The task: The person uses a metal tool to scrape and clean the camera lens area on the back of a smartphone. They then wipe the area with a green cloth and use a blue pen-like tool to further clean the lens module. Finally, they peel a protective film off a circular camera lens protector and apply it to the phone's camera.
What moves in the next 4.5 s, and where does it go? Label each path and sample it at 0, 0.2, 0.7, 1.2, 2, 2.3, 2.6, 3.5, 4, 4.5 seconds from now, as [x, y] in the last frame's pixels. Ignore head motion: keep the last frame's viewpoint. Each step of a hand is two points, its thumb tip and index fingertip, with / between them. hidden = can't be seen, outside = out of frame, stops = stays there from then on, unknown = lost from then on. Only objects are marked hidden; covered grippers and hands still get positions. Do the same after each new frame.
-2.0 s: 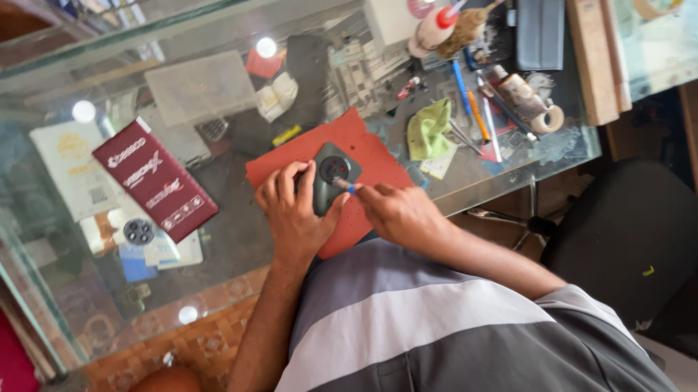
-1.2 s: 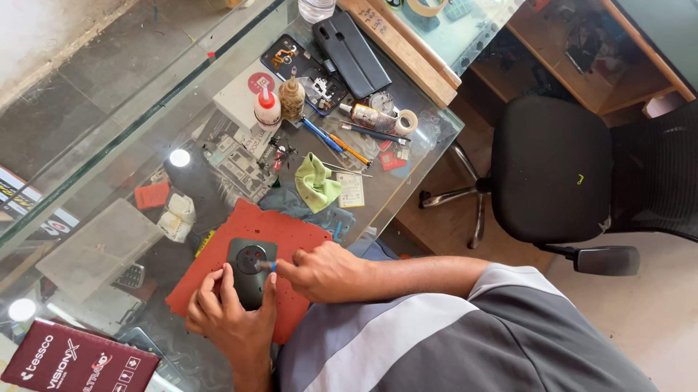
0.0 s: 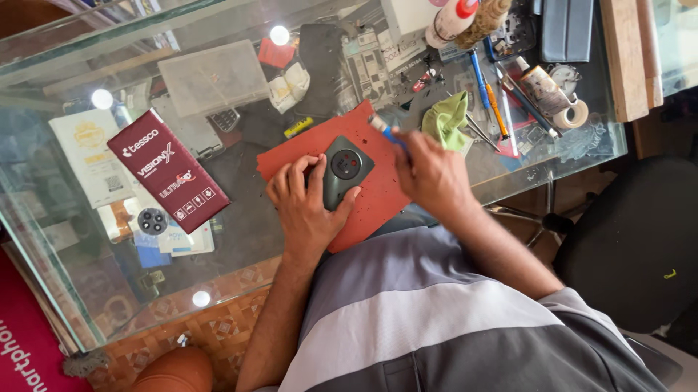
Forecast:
dark green smartphone: [337, 180] [337, 179] [337, 180] [334, 181] [334, 182] [332, 182] [332, 183] [319, 186] [318, 185] [314, 182]
blue-handled metal scraper tool: [395, 138] [396, 127] [398, 146] [396, 167] [375, 153] [369, 161] [370, 153] [371, 159] [371, 166] [349, 179]
left hand: [358, 186]/[323, 157] [357, 186]/[323, 156] [356, 188]/[323, 158] [355, 187]/[321, 159] [354, 189]/[321, 161] [354, 189]/[320, 161] [353, 189]/[319, 161] [343, 198]/[300, 150] [340, 199]/[304, 159] [349, 210]/[291, 156]
right hand: [397, 152]/[400, 132] [418, 149]/[400, 132] [396, 135]/[393, 138] [383, 177]/[376, 160] [353, 164]/[351, 154] [349, 162]/[349, 152] [351, 167]/[353, 158] [355, 171]/[352, 163] [356, 167]/[353, 159] [340, 180]/[333, 170]

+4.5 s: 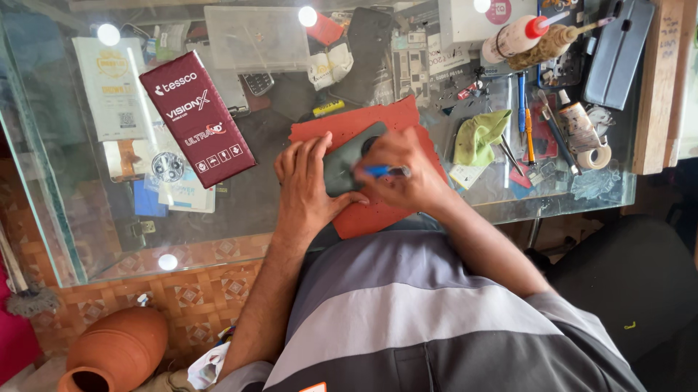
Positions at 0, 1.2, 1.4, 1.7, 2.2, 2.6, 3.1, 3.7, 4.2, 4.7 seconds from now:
dark green smartphone: [344, 167] [354, 166] [356, 166] [357, 168] [361, 165] [362, 164] [361, 161] [364, 161] stops
blue-handled metal scraper tool: [381, 171] [324, 237] [402, 110] [425, 159] [416, 178] [417, 161] [412, 164] [419, 169] [426, 158] [427, 161]
left hand: [371, 202]/[327, 135] [378, 185]/[387, 142] [360, 184]/[354, 137] [372, 189]/[341, 139] [373, 185]/[353, 135] stops
right hand: [371, 170]/[367, 159] [327, 252]/[306, 225] [385, 128]/[381, 104] [414, 156]/[416, 151] [399, 176]/[406, 171] [397, 154]/[406, 154] [392, 160]/[402, 158] [404, 161]/[411, 160] [403, 155]/[408, 154] [406, 152]/[415, 153]

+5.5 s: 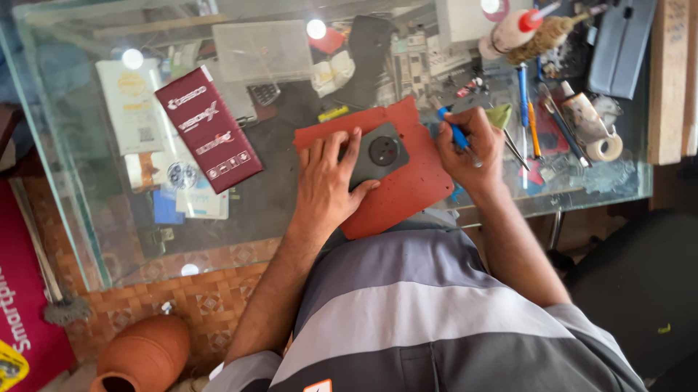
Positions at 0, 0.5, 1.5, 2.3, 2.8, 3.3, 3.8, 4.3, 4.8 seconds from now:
blue-handled metal scraper tool: [459, 137] [433, 118] [459, 115] stops
round black camera lens protector: [182, 175] [172, 179] [363, 178] [412, 175] [408, 183] [407, 182] [394, 180] [393, 179] [389, 170]
left hand: [376, 181]/[354, 130] [193, 178]/[151, 172] [343, 167]/[349, 158] [370, 180]/[376, 163] [379, 190]/[379, 197] [383, 185]/[387, 184] [390, 189]/[387, 178] [388, 185]/[383, 174] [383, 194]/[383, 189]
right hand: [438, 130]/[444, 125] [437, 170]/[431, 116] [399, 173]/[390, 156] [423, 179]/[424, 176] [424, 196]/[419, 183] [423, 200]/[415, 171] [404, 192]/[411, 179] [405, 191]/[410, 179] [411, 192]/[417, 170]

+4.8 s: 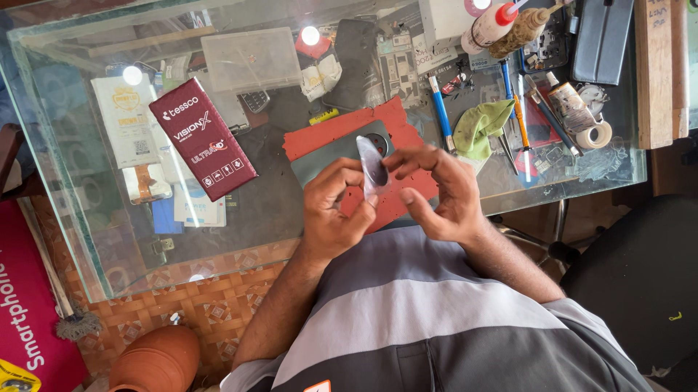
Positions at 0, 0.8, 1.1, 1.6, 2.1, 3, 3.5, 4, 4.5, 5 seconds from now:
round black camera lens protector: [375, 169] [404, 188] [407, 192] [408, 187] [415, 184] [379, 182] [386, 187] [387, 187] [386, 182] [377, 191]
left hand: [371, 193]/[371, 188] [374, 188]/[385, 194] [374, 186]/[385, 201] [354, 180]/[370, 178] [378, 194]/[384, 191] [380, 186]/[379, 184] [388, 193]/[382, 188] [381, 191]/[383, 194] [379, 190]/[370, 182] [344, 189]/[346, 196]
right hand: [398, 190]/[403, 168] [415, 183]/[403, 176] [420, 188]/[408, 189] [418, 189]/[421, 182] [415, 181]/[424, 187] [388, 192]/[397, 177] [399, 194]/[402, 188] [393, 202]/[402, 183] [392, 195]/[402, 189] [416, 191]/[421, 164]

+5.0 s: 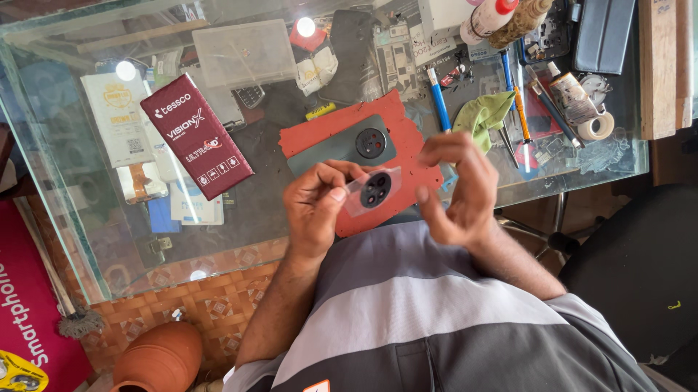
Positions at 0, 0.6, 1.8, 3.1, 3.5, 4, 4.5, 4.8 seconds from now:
round black camera lens protector: [375, 189] [391, 197] [383, 177] [382, 175] [392, 194] [381, 173] [411, 145] [400, 152]
clear plastic backing film: hidden hidden hidden [379, 180] [371, 189] [357, 178] [247, 155] [195, 123]
left hand: [341, 188]/[343, 195] [349, 186]/[354, 191] [376, 186]/[382, 185] [379, 190]/[367, 193] [358, 194]/[359, 199] [351, 180]/[360, 189] [270, 153]/[261, 158] [334, 158]/[313, 138]
right hand: [414, 190]/[419, 162] [416, 179]/[410, 186] [419, 157]/[426, 149] [410, 187]/[410, 181] [413, 181]/[412, 180] [399, 172]/[397, 168] [431, 139]/[426, 145] [420, 145]/[420, 154]

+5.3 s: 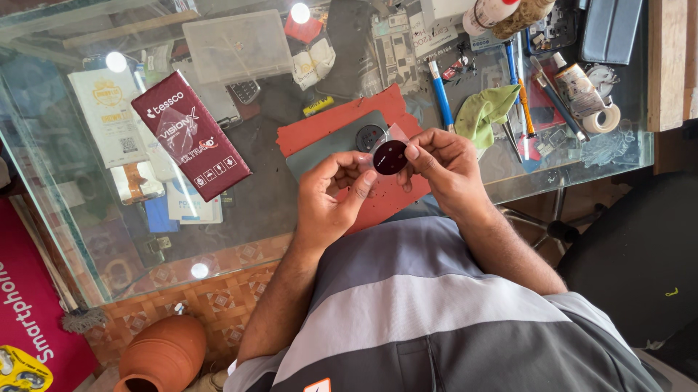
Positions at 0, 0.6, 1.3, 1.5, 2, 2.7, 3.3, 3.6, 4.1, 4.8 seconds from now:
dark green smartphone: [339, 151] [351, 151] [353, 177] [371, 189] [374, 194] [383, 205] [387, 209] [387, 216] [381, 210] [392, 212]
round black camera lens protector: [390, 157] [420, 138] [420, 155] [410, 159] [403, 175] [411, 186] [410, 192] [409, 190] [414, 177] [400, 184]
left hand: [372, 175]/[369, 159] [379, 176]/[345, 118] [355, 151]/[350, 132] [386, 181]/[375, 158] [382, 175]/[379, 174] [387, 183]/[386, 182] [383, 192]/[385, 193] [382, 196]/[383, 198] [366, 194]/[351, 147] [387, 195]/[369, 145]
right hand: [411, 149]/[406, 153] [434, 147]/[436, 140] [432, 163]/[438, 130] [422, 170]/[422, 146] [423, 174]/[416, 171] [447, 179]/[425, 183] [434, 186]/[428, 188] [436, 183]/[432, 180] [437, 171]/[440, 161] [413, 176]/[421, 160]

